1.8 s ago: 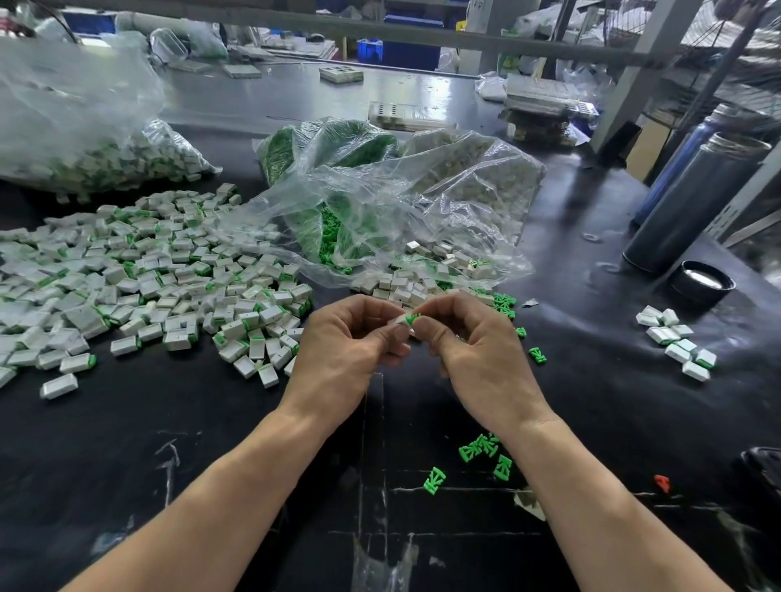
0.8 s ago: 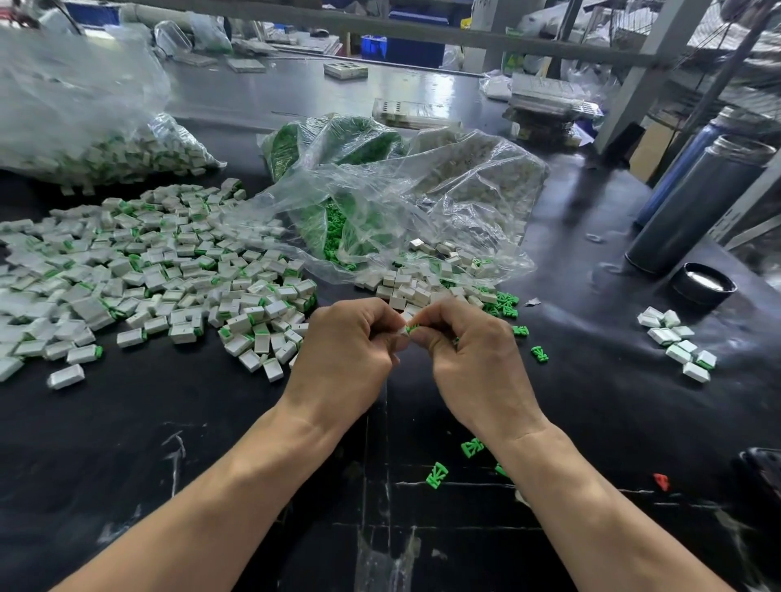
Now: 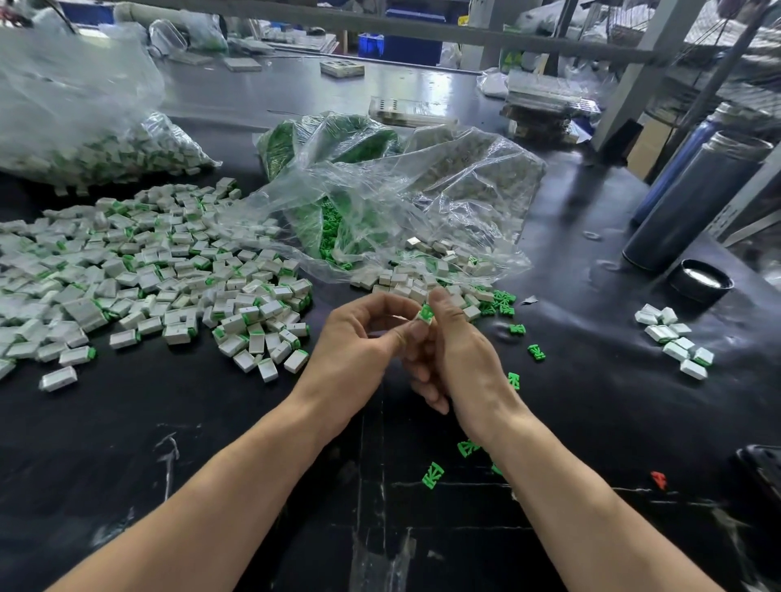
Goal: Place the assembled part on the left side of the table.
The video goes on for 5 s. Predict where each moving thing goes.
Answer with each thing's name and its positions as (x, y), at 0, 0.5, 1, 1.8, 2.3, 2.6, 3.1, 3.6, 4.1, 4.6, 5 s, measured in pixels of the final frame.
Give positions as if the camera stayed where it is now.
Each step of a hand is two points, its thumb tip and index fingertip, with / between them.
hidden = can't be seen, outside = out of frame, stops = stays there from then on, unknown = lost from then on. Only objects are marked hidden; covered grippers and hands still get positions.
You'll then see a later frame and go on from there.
left hand: (422, 326)/(420, 324) (428, 332)/(430, 329) (427, 329)/(430, 324) (429, 327)/(428, 327) (431, 329)/(434, 331) (428, 328)/(432, 330) (428, 327)/(432, 330) (431, 327)/(433, 328) (409, 323)/(410, 314) (322, 325)/(324, 327) (352, 315)/(348, 313)
right hand: (436, 284)/(405, 359) (443, 293)/(406, 347) (442, 290)/(389, 334) (440, 305)/(389, 320) (439, 308)/(389, 323) (438, 311)/(400, 342) (440, 312)/(407, 351) (441, 312)/(401, 342) (449, 287)/(415, 336) (468, 313)/(466, 316) (433, 319)/(434, 304)

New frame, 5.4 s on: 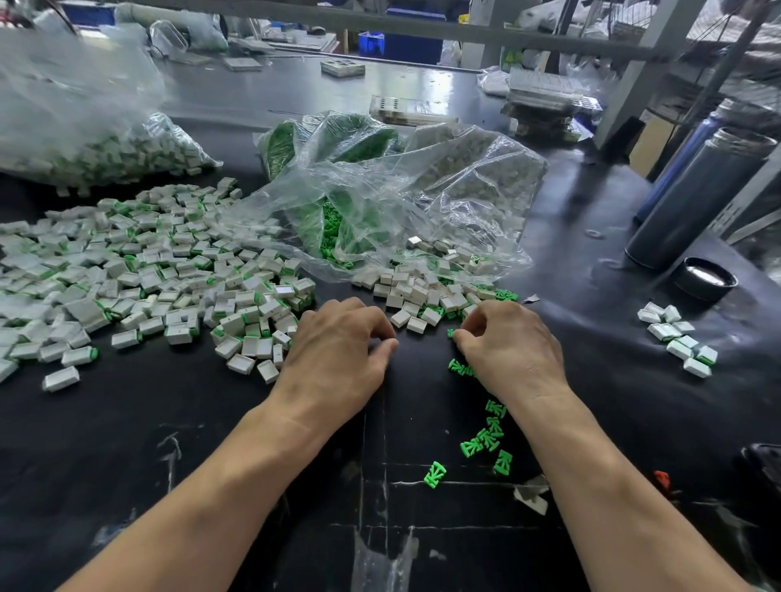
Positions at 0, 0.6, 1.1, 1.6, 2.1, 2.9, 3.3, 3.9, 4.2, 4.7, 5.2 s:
small green plastic clip: (451, 333) (446, 333) (446, 325) (424, 297) (415, 301) (419, 301) (417, 304) (417, 310) (416, 308) (411, 319) (420, 316)
left hand: (396, 334)/(394, 334) (397, 329)/(408, 309) (400, 331)/(399, 324) (410, 317)/(400, 302) (418, 320)/(411, 304) (419, 314)/(419, 295) (422, 321)/(417, 303) (415, 321)/(412, 313) (414, 318)/(415, 312) (399, 332)/(413, 324) (398, 325)/(409, 316)
right hand: (457, 326)/(464, 328) (447, 326)/(454, 325) (452, 324)/(456, 324) (422, 303)/(428, 296) (415, 305)/(417, 296) (419, 301)/(420, 290) (416, 305)/(418, 295) (422, 315)/(414, 300) (421, 311)/(422, 307) (419, 322)/(416, 321) (419, 315)/(413, 317)

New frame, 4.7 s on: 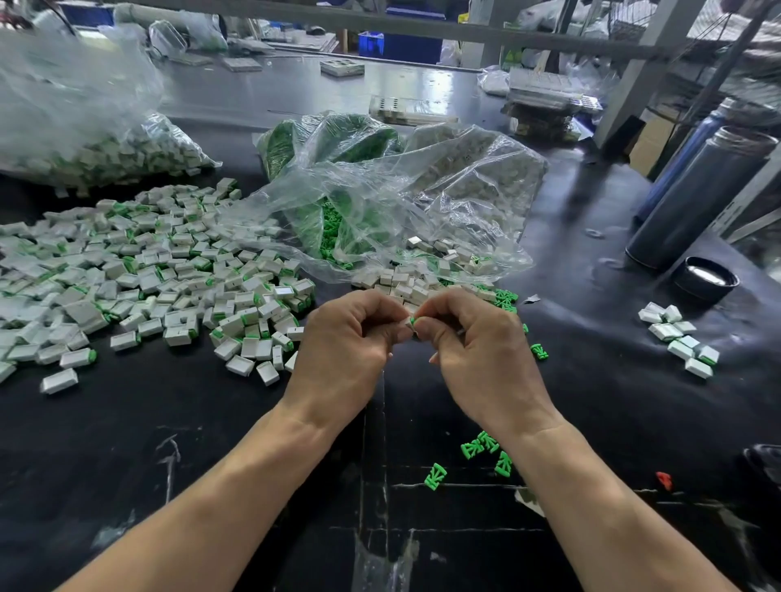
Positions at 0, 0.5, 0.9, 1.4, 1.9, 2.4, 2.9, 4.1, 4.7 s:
small white plastic housing: (406, 323) (405, 315) (422, 321) (423, 319) (425, 323) (424, 324) (422, 324) (410, 315) (411, 326)
small green plastic clip: (411, 320) (421, 317) (428, 316) (430, 317) (432, 318) (429, 320) (426, 321) (414, 312) hidden
left hand: (399, 333)/(413, 325) (398, 326)/(410, 317) (424, 326)/(420, 327) (425, 323)/(426, 328) (432, 328)/(432, 326) (430, 328)/(430, 331) (427, 327)/(429, 332) (420, 321)/(416, 318) (414, 328)/(410, 316)
right hand: (419, 323)/(416, 322) (420, 316)/(414, 318) (436, 283)/(404, 362) (431, 293)/(407, 353) (440, 287)/(404, 346) (437, 308)/(395, 351) (438, 310)/(396, 360) (423, 296)/(418, 311) (417, 312)/(414, 320)

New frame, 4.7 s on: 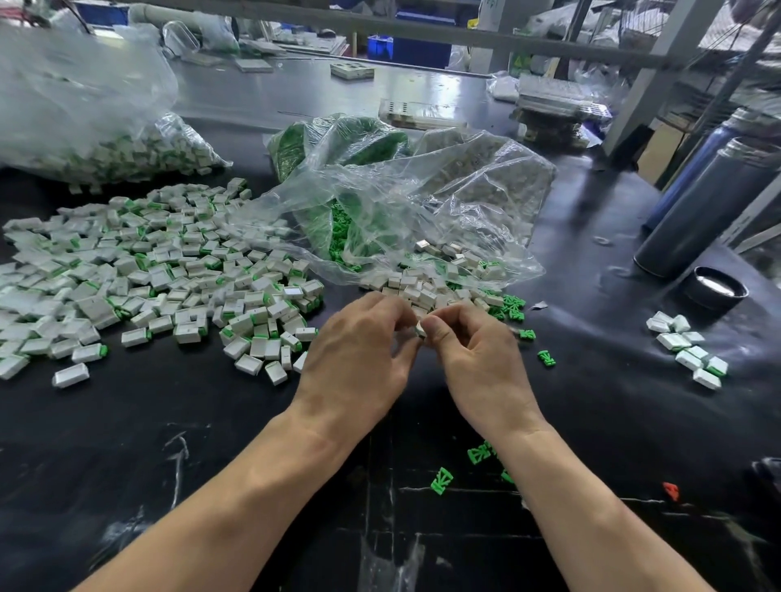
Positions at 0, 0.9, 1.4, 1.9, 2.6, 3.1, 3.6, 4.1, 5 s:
small white plastic housing: (420, 330) (318, 336) stops
small white plastic housing: hidden (439, 321) (441, 309) (416, 300) hidden hidden (419, 318) (423, 324) (418, 328)
small green plastic clip: hidden hidden hidden hidden (465, 371) (453, 343) (440, 310) (429, 320) (425, 326)
left hand: (422, 331)/(419, 320) (395, 342)/(430, 299) (412, 336)/(429, 305) (420, 310)/(421, 291) (418, 314)/(408, 307) (415, 316)/(412, 297) (424, 325)/(417, 315) (429, 335)/(423, 325) (420, 337)/(426, 325)
right hand: (425, 316)/(423, 323) (451, 320)/(453, 308) (440, 310)/(447, 310) (418, 314)/(420, 301) (463, 327)/(467, 336) (452, 366)/(461, 362) (444, 307)/(447, 303) (433, 313)/(438, 310) (428, 326)/(427, 327)

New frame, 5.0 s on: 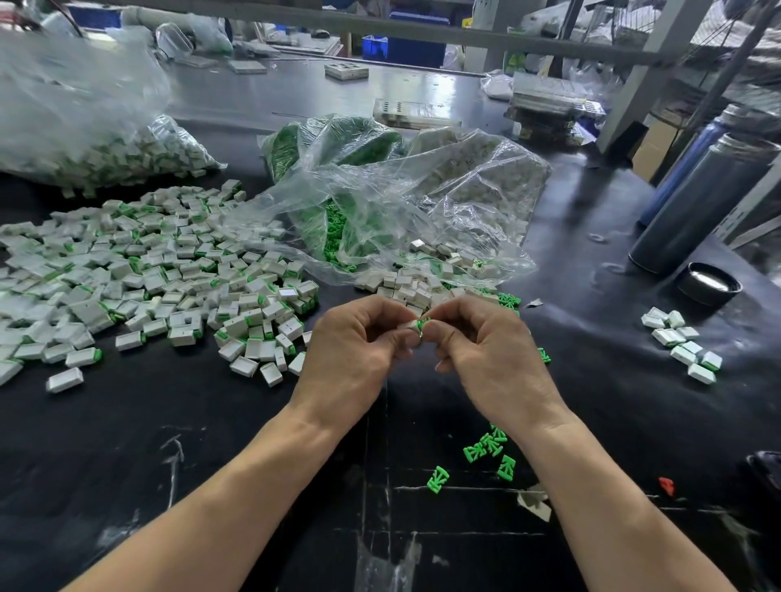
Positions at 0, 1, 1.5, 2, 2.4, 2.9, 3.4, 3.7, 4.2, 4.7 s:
small white plastic housing: (412, 327) (412, 337) (410, 327) (424, 323) (433, 331) (434, 332) (435, 328) hidden hidden hidden
small green plastic clip: (420, 325) (416, 333) (416, 324) (430, 320) (438, 327) (439, 326) (440, 324) hidden hidden hidden
small white plastic housing: (413, 331) (413, 331) (413, 331) (413, 331) (413, 331) (413, 331) (413, 331) (413, 331) (413, 331) (401, 350)
left hand: (415, 336)/(420, 324) (405, 347)/(416, 338) (406, 334)/(415, 328) (431, 329)/(426, 327) (441, 336)/(438, 332) (440, 337)/(440, 336) (441, 333)/(437, 330) (385, 327)/(386, 320) (353, 325)/(381, 305) (397, 333)/(411, 310)
right hand: (423, 325)/(422, 325) (421, 337)/(415, 335) (424, 328)/(408, 320) (440, 286)/(402, 357) (441, 298)/(393, 337) (448, 316)/(420, 356) (457, 291)/(416, 353) (452, 295)/(431, 339) (444, 319)/(425, 306) (431, 327)/(425, 315)

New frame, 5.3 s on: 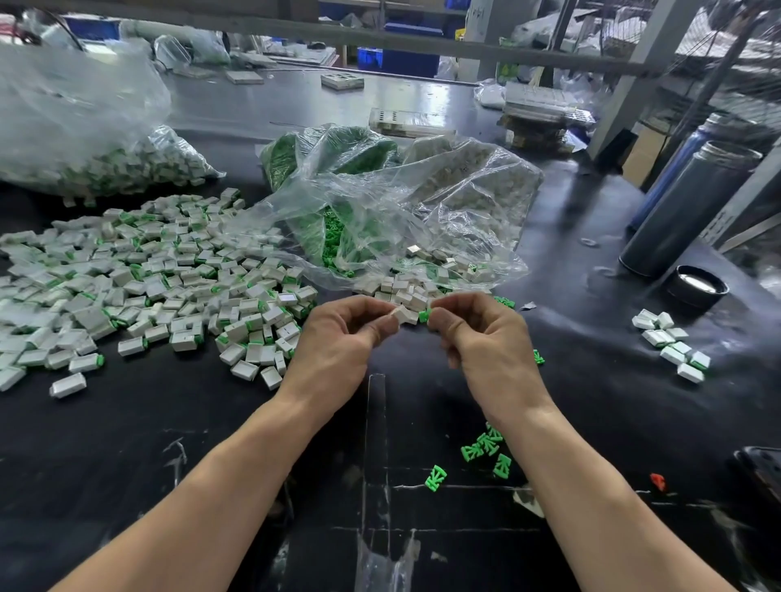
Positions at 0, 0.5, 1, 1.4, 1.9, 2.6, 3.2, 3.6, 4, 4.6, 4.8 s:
small white plastic housing: (404, 315) (401, 323) (406, 319) (410, 319) (407, 320) (403, 333) (403, 342) (400, 340) (417, 325) (429, 335) (429, 335)
small green plastic clip: (423, 317) (411, 318) (418, 308) (415, 311) (414, 317) (407, 330) (408, 339) (416, 330) (424, 320) (433, 330) (434, 330)
left hand: (397, 319)/(401, 318) (408, 328)/(409, 325) (405, 327)/(406, 319) (413, 322)/(410, 322) (409, 326)/(409, 319) (401, 342)/(402, 338) (402, 350)/(408, 347) (394, 347)/(403, 345) (419, 332)/(415, 330) (430, 342)/(433, 339) (431, 342)/(436, 337)
right hand: (431, 312)/(433, 310) (417, 317)/(420, 310) (426, 308)/(430, 302) (419, 314)/(425, 307) (419, 317)/(422, 307) (416, 330)/(413, 331) (418, 339)/(412, 343) (413, 342)/(405, 345) (441, 287)/(399, 357) (437, 294)/(416, 370) (436, 302)/(417, 367)

